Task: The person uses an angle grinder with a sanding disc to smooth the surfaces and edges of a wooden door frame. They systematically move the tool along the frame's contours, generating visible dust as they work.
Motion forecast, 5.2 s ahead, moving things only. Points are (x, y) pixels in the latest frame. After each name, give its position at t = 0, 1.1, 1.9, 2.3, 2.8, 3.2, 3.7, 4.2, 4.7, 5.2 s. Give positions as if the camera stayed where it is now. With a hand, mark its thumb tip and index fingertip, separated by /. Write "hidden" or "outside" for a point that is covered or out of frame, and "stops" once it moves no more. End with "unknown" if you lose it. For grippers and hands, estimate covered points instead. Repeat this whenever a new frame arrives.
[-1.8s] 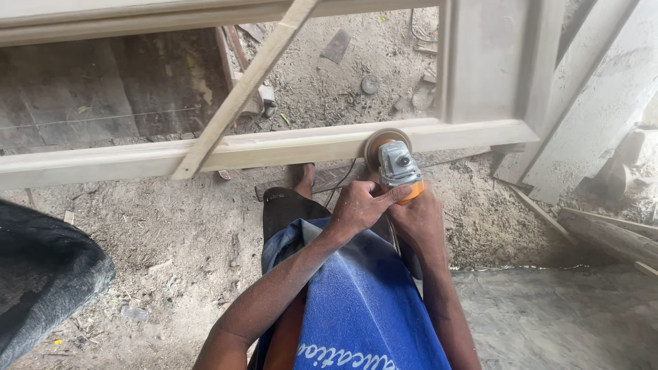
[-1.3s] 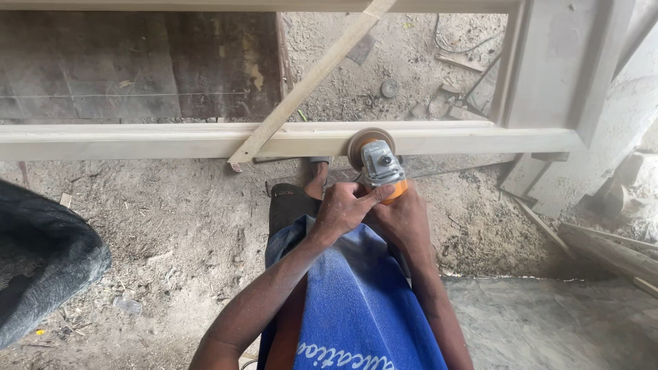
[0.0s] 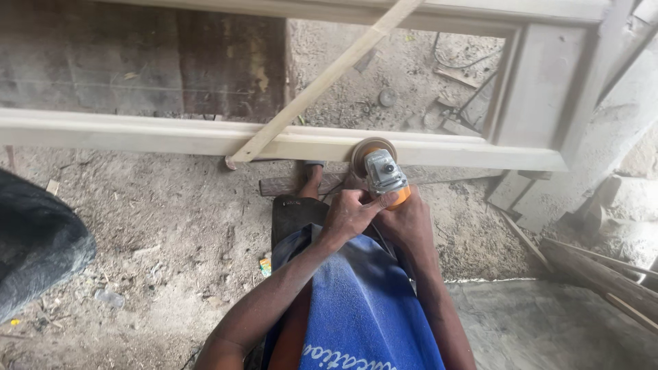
orange and silver corded angle grinder: (389, 185) (590, 204) (623, 238) outside outside outside outside outside outside outside
left hand: (393, 199)/(376, 207) (602, 211)/(558, 220) (515, 191)/(526, 158) (593, 174)/(586, 142) (620, 156)/(596, 133) (629, 64)/(594, 50) (648, 32)/(628, 22) outside outside outside
right hand: (372, 199)/(392, 195) (579, 204)/(579, 204) (616, 232)/(619, 229) outside outside outside outside outside outside outside

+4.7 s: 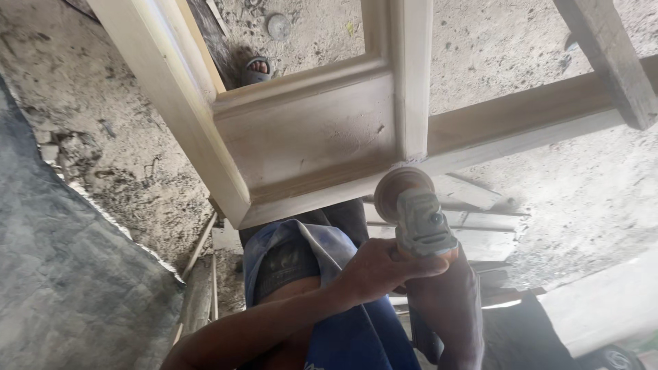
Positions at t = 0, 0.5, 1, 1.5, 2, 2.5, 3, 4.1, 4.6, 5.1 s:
orange and silver corded angle grinder: (429, 245) (430, 239) (433, 244) (432, 235) (433, 239) (432, 237) (429, 233) (395, 236) (389, 227) (395, 226)
left hand: (436, 267)/(427, 264) (437, 257)/(431, 260) (439, 260)/(436, 270) (433, 245)/(429, 273) (433, 250)/(430, 275) (432, 246)/(433, 267) (429, 245)/(432, 261) (408, 255)/(403, 264) (410, 248)/(396, 253) (417, 247)/(399, 254)
right hand: (410, 259)/(428, 245) (414, 258)/(435, 243) (418, 271)/(438, 251) (422, 277)/(444, 255) (421, 283)/(446, 259) (419, 278)/(444, 253) (414, 273)/(440, 248) (389, 263)/(404, 232) (383, 250)/(408, 234) (387, 253)/(410, 233)

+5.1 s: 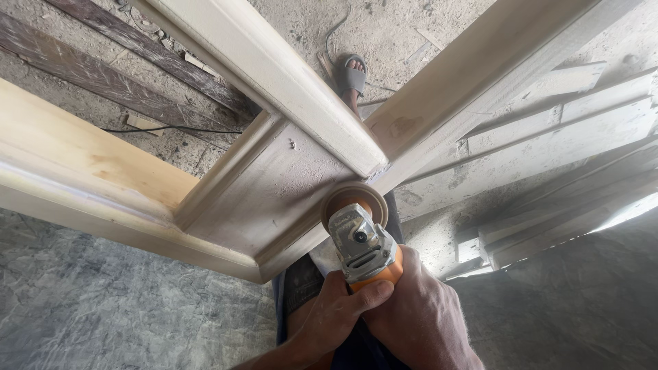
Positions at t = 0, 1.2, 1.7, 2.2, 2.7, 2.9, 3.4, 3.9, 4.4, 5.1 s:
orange and silver corded angle grinder: (369, 258) (370, 256) (366, 262) (356, 271) (367, 260) (365, 259) (366, 258) (356, 273) (367, 264) (366, 263)
left hand: (385, 287)/(388, 279) (384, 285)/(386, 285) (382, 292)/(386, 284) (372, 297)/(377, 280) (383, 289)/(386, 291) (383, 288)/(387, 288) (383, 287)/(385, 290) (374, 300)/(380, 291) (386, 292)/(387, 296) (387, 292)/(388, 289)
right hand: (364, 294)/(395, 252) (365, 293)/(392, 252) (364, 298)/(394, 256) (356, 302)/(383, 261) (367, 295)/(388, 253) (367, 295)/(387, 251) (365, 294)/(390, 250) (355, 301)/(379, 255) (365, 297)/(387, 251) (366, 293)/(388, 248)

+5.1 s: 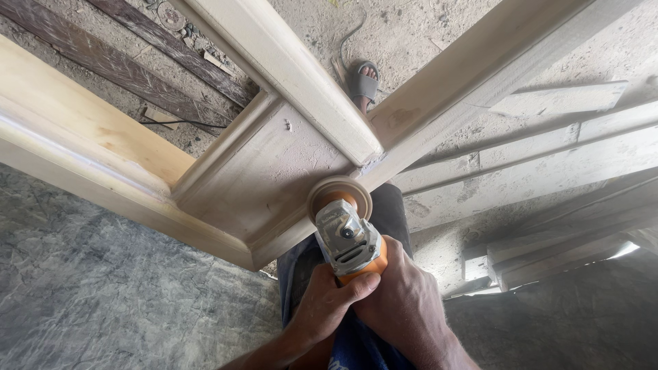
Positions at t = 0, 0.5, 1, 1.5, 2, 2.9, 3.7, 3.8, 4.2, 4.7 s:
orange and silver corded angle grinder: (355, 253) (352, 258) (370, 253) (364, 251) (361, 248) (343, 256) (355, 243) (357, 244) (357, 242) (337, 256)
left hand: (372, 280)/(376, 282) (369, 285)/(371, 287) (380, 289)/(388, 283) (362, 287)/(376, 283) (355, 278)/(378, 282) (338, 285)/(366, 283) (352, 274)/(372, 278) (353, 276)/(373, 279) (356, 274)/(375, 280) (339, 285)/(361, 284)
right hand: (353, 284)/(379, 241) (348, 289)/(375, 242) (349, 285)/(388, 241) (339, 285)/(381, 240) (332, 278)/(396, 240) (322, 282)/(368, 237) (323, 272)/(384, 237) (327, 275)/(386, 238) (322, 270)/(384, 237) (317, 290)/(368, 249)

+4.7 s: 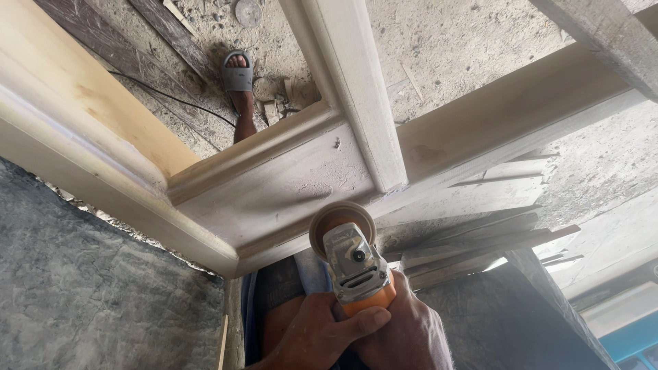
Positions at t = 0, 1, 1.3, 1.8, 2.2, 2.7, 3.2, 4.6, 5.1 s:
orange and silver corded angle grinder: (360, 280) (382, 270) (384, 271) (366, 282) (381, 274) (401, 264) (487, 274) (476, 177) (458, 156)
left hand: (381, 315)/(379, 309) (401, 309)/(393, 312) (404, 307)/(397, 311) (390, 318)/(384, 303) (404, 311)/(397, 298) (423, 302)/(410, 289) (491, 334)/(467, 300) (493, 234)/(473, 221) (492, 207)/(480, 196)
right hand: (338, 312)/(382, 273) (349, 299)/(395, 264) (356, 303)/(397, 265) (360, 309)/(386, 260) (372, 301)/(393, 263) (386, 291)/(408, 259) (450, 282)/(461, 259) (477, 214)/(467, 159) (463, 192)/(452, 146)

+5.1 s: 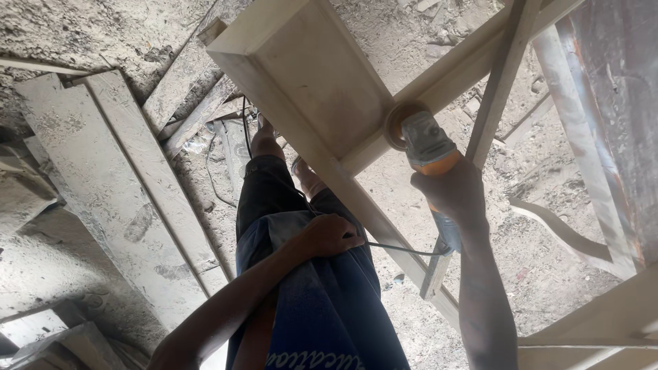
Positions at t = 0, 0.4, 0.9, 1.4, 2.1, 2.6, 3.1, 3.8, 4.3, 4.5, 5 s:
orange and silver corded angle grinder: (436, 160) (419, 170) (395, 189) (399, 179) (390, 190) (387, 187) (408, 177) (408, 176) (389, 193) (402, 181) (385, 191)
left hand: (361, 242)/(351, 240) (366, 241)/(354, 238) (364, 239)/(348, 241) (363, 236)/(346, 240) (361, 235)/(345, 238) (358, 234)/(342, 239) (360, 230)/(346, 234) (338, 197)/(340, 183) (330, 185)/(343, 209) (333, 192)/(339, 190) (329, 185)/(341, 210)
right hand: (418, 177)/(430, 161) (404, 189)/(421, 174) (385, 208)/(401, 189) (385, 200)/(403, 182) (378, 209)/(396, 189) (376, 208)/(395, 189) (390, 195)/(410, 179) (389, 197)/(404, 181) (374, 213)/(392, 190) (383, 201)/(403, 184) (370, 212)/(386, 189)

